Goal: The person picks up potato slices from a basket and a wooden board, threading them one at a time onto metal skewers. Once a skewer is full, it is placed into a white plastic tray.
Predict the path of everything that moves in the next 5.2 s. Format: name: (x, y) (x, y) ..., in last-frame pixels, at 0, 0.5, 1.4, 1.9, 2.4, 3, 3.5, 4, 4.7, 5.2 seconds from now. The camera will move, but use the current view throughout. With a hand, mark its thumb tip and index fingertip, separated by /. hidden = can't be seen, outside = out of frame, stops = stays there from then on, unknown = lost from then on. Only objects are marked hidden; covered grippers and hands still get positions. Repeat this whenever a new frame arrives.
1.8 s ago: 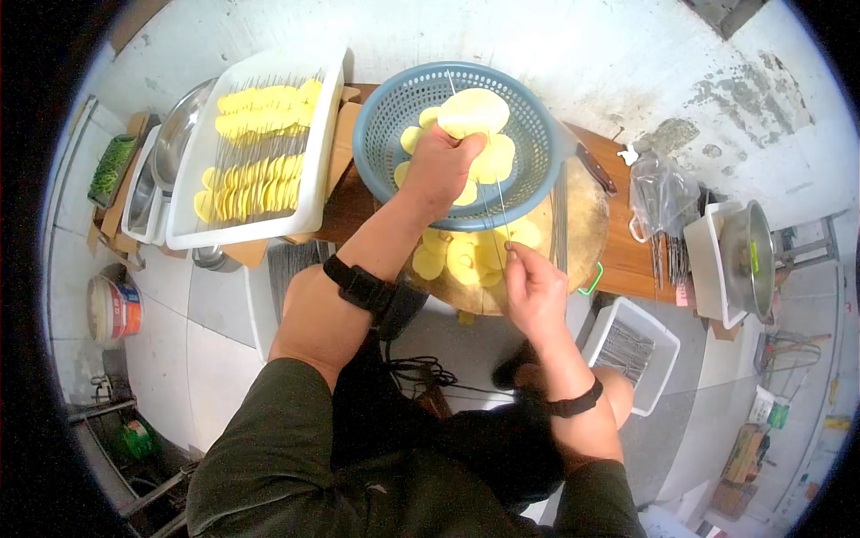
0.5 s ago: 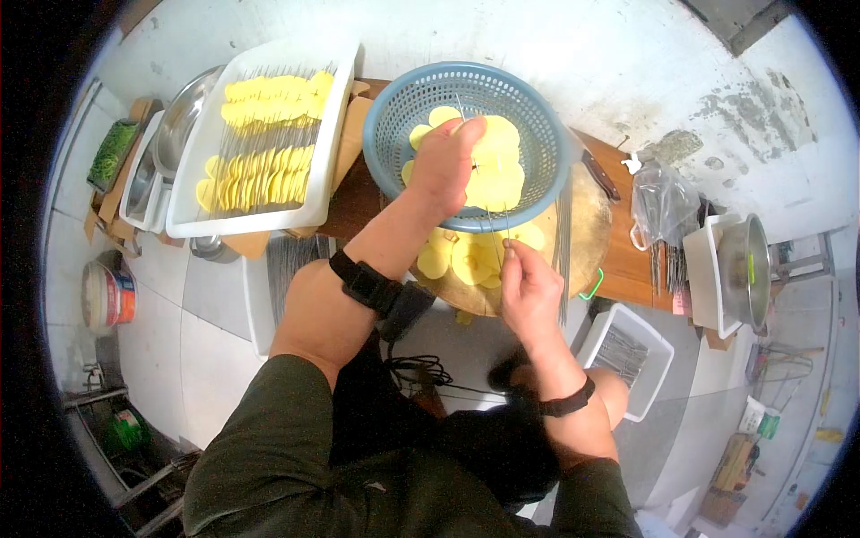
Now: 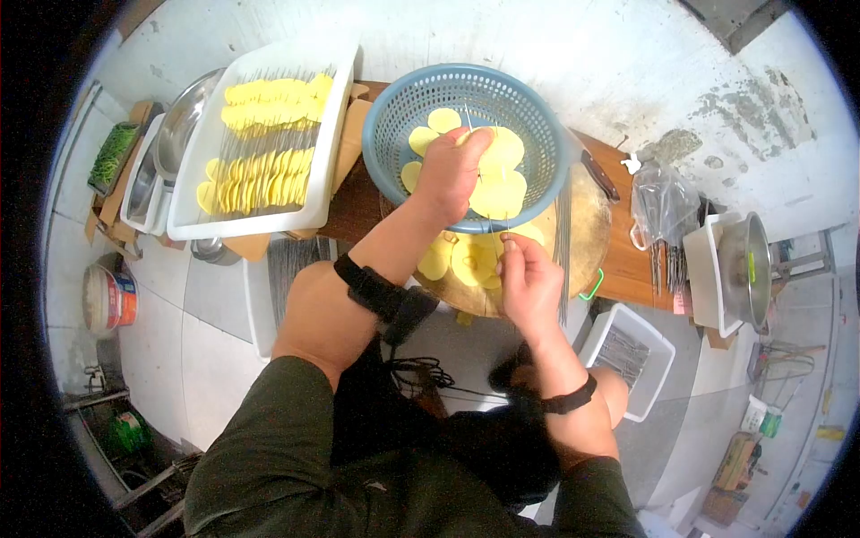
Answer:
metal skewer pair with two potato slices: (496, 182) (496, 180) (456, 127) (263, 70) (313, 106) (306, 103) hidden hidden hidden hidden
pair of metal skewers: hidden hidden hidden hidden hidden hidden (566, 216) (572, 219) (558, 225) (525, 222)
oval potato slice: (411, 176) (411, 176) (411, 176) (411, 176) (411, 176) (411, 176) (411, 176) (424, 184) (487, 154) (522, 156)
left hand: (496, 134)/(502, 138) (486, 125)/(493, 133) (449, 106)/(456, 92) (264, 45)/(260, 55) (304, 95)/(292, 102) (289, 90)/(278, 101) (410, 75)/(400, 78) (411, 186)/(415, 168) (486, 147)/(486, 150) (523, 156)/(522, 151)
right hand: (507, 244)/(504, 238) (512, 246)/(512, 241) (504, 251)/(502, 240) (521, 257)/(521, 253) (508, 248)/(507, 244) (513, 251)/(513, 247) (560, 248)/(577, 242) (575, 247)/(576, 252) (561, 269)/(558, 264) (538, 265)/(534, 268)

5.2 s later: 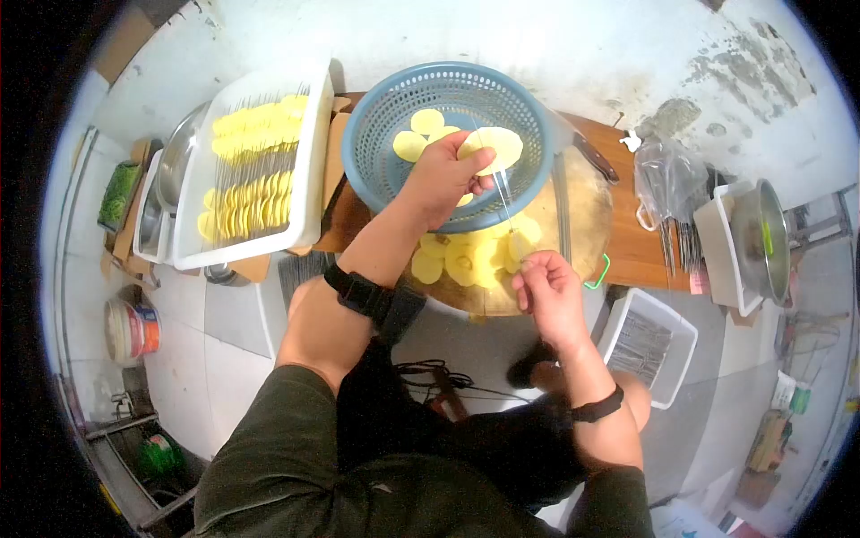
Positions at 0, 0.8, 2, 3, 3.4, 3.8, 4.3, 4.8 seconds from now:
pair of metal skewers: (509, 215) (520, 197) (501, 202) (506, 206) (505, 207) (509, 205) (567, 184) (591, 179)
oval potato slice: (492, 148) (457, 125) (440, 112) (462, 127) (462, 128) (475, 138) (553, 151) (578, 145)
left hand: (494, 148)/(495, 142) (457, 122)/(463, 121) (448, 110)/(452, 108) (465, 120)/(465, 111) (465, 121)/(463, 111) (476, 132)/(475, 126) (441, 102)/(436, 103) (411, 149)/(406, 134)
right hand: (527, 259)/(523, 263) (532, 254)/(534, 254) (521, 264)/(518, 262) (513, 263)/(509, 265) (508, 266)/(505, 267) (513, 260)/(508, 264) (567, 231)/(559, 230) (588, 228)/(581, 227)

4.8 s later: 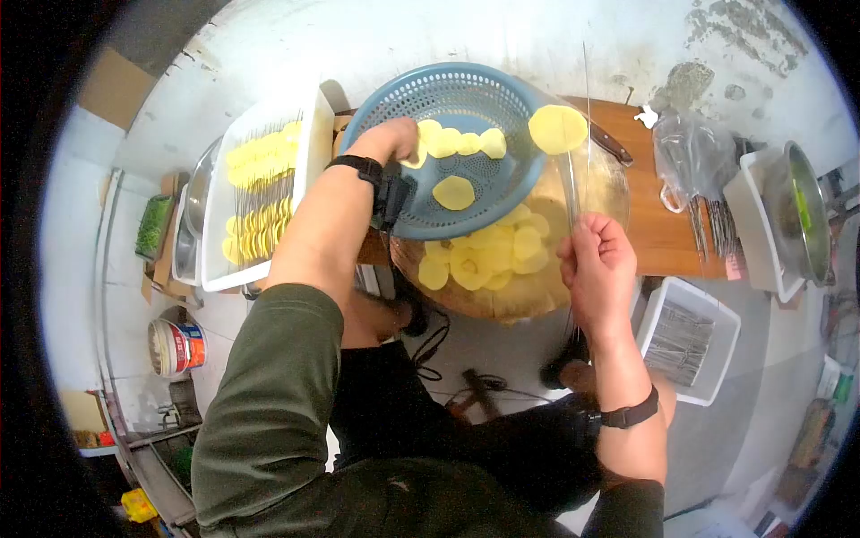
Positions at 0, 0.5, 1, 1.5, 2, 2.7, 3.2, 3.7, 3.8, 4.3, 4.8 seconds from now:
pair of metal skewers: (576, 164) (506, 191) (489, 197) (483, 199) (484, 203) (479, 206) (475, 209) (484, 203) (482, 205) (479, 205) (490, 202)
oval potato slice: (558, 129) (481, 175) (472, 187) (467, 193) (468, 197) (466, 201) (461, 201) (462, 193) (460, 194) (458, 193) (463, 181)
wide potato slice: (414, 152) (407, 148) (406, 136) (390, 131) (392, 130) (391, 129) (397, 130) (411, 135) (410, 136) (415, 140) (426, 148)
left hand: (411, 157)/(406, 142) (408, 144)/(416, 132) (407, 130)/(415, 122) (398, 124)/(407, 120) (398, 124)/(407, 119) (400, 124)/(410, 121) (405, 124)/(413, 119) (417, 128)/(421, 117) (418, 128)/(421, 114) (424, 132)/(423, 121) (437, 149)/(445, 132)
right hand: (579, 220)/(573, 220) (525, 253)/(523, 253) (513, 256)/(511, 258) (510, 261)/(509, 260) (512, 266)/(509, 266) (507, 271)/(506, 270) (500, 271)/(500, 270) (502, 266)/(501, 264) (501, 267)/(499, 265) (497, 265)/(495, 269) (506, 253)/(501, 252)

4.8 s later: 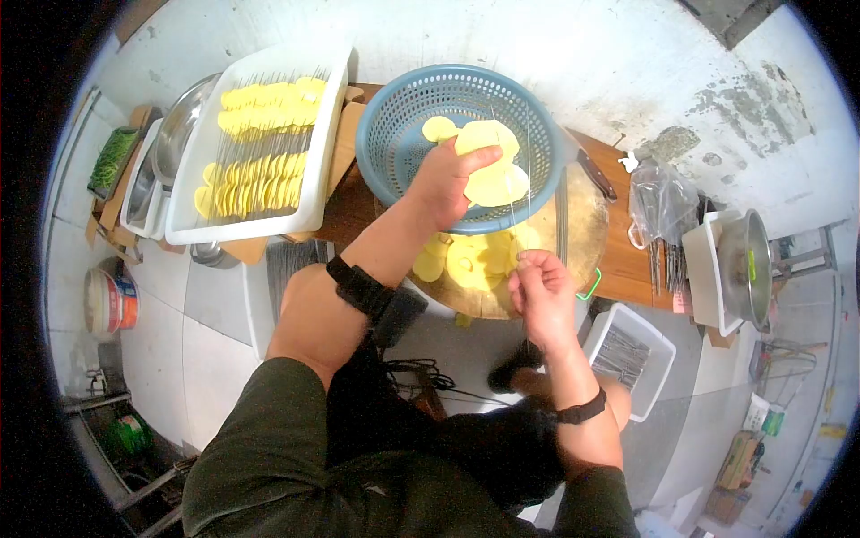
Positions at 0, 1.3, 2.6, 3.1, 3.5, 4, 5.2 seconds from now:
pair of metal skewers: (517, 208) hidden (482, 188) (479, 191) (479, 192) (483, 191) (480, 185)
oval potato slice: (497, 184) hidden (465, 132) (462, 128) (469, 129) (470, 129) (474, 138)
wide potato slice: (488, 145) (484, 138) (444, 90) (440, 86) (448, 85) (446, 86) (453, 92)
left hand: (498, 150)/(503, 136) (498, 146)/(506, 137) (453, 107)/(462, 96) (449, 103)/(456, 93) (456, 104)/(461, 92) (457, 105)/(462, 93) (464, 112)/(471, 99)

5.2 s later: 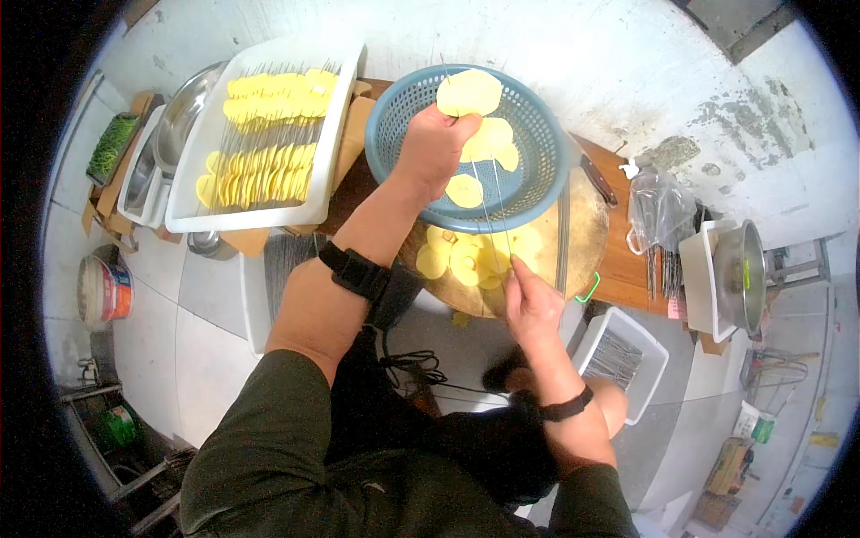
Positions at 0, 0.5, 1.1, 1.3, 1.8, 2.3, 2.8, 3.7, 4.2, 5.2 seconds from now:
pair of metal skewers: (490, 186) (493, 187) (501, 189) (503, 190) (497, 192) (491, 193) (503, 200) (300, 57) (318, 102) hidden
oval potato slice: (486, 139) (492, 149) (495, 151) (496, 153) (491, 172) (487, 175) (505, 200) (365, 125) (317, 105) hidden
wide potato slice: (469, 93) (479, 103) (478, 104) (481, 106) (482, 126) (477, 130) (501, 154) (308, 10) (319, 73) hidden
left hand: (479, 113)/(486, 100) (486, 122)/(493, 110) (488, 123)/(495, 108) (490, 127)/(497, 113) (472, 108)/(493, 112) (466, 110)/(485, 117) (495, 133)/(508, 137) (303, 7)/(302, 25) (312, 81)/(300, 99) (459, 126)/(434, 118)
right hand: (512, 272)/(513, 253) (514, 267)/(515, 251) (518, 269)/(516, 257) (521, 268)/(520, 255) (522, 263)/(523, 246) (512, 263)/(513, 246) (519, 253)/(518, 243) (515, 253)/(509, 245) (508, 243)/(505, 240) (569, 249)/(572, 252)

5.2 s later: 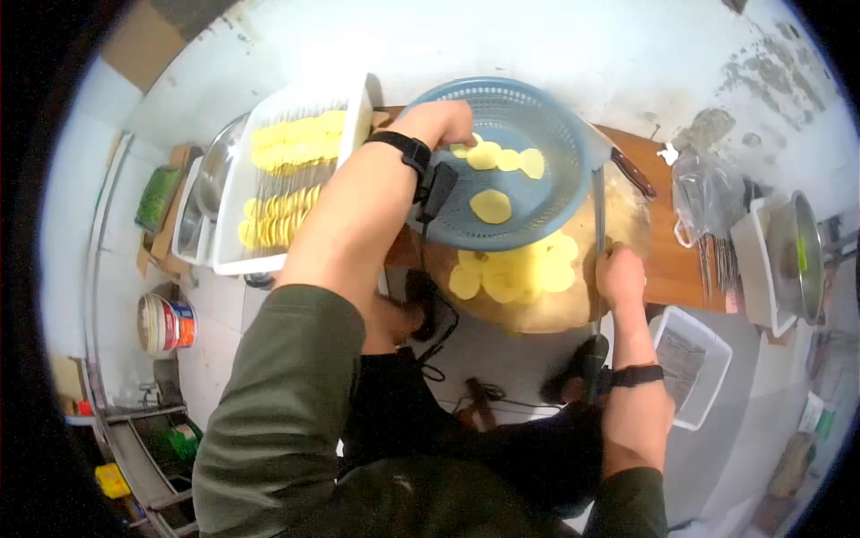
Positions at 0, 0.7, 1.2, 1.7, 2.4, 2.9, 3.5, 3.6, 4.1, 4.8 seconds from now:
pair of metal skewers: (599, 215) (607, 219) (616, 214) (635, 233) (640, 228) (623, 222) (615, 217) (614, 216) (578, 206) (543, 212)
round potato slice: (465, 145) (471, 146) (457, 146) (461, 167) (464, 155) (444, 180) (444, 190) (444, 190) (444, 190) hidden
round potato slice: (484, 156) (484, 156) (484, 156) (484, 156) (484, 156) (474, 176) (480, 187) (480, 189) (485, 143) (476, 137)
left hand: (473, 142)/(448, 138) (476, 152)/(465, 148) (463, 145)/(462, 145) (463, 171)/(457, 168) (465, 158)/(464, 156) (469, 180)/(453, 158) (476, 191)/(457, 173) (476, 193)/(460, 174) (491, 148)/(493, 143) (482, 134)/(490, 128)
right hand: (606, 252)/(611, 255) (618, 249)/(619, 254) (628, 251)/(627, 253) (642, 271)/(641, 273) (644, 266)/(638, 266) (631, 266)/(631, 266) (627, 266)/(626, 266) (625, 265)/(625, 266) (586, 273)/(589, 267) (560, 275)/(557, 270)

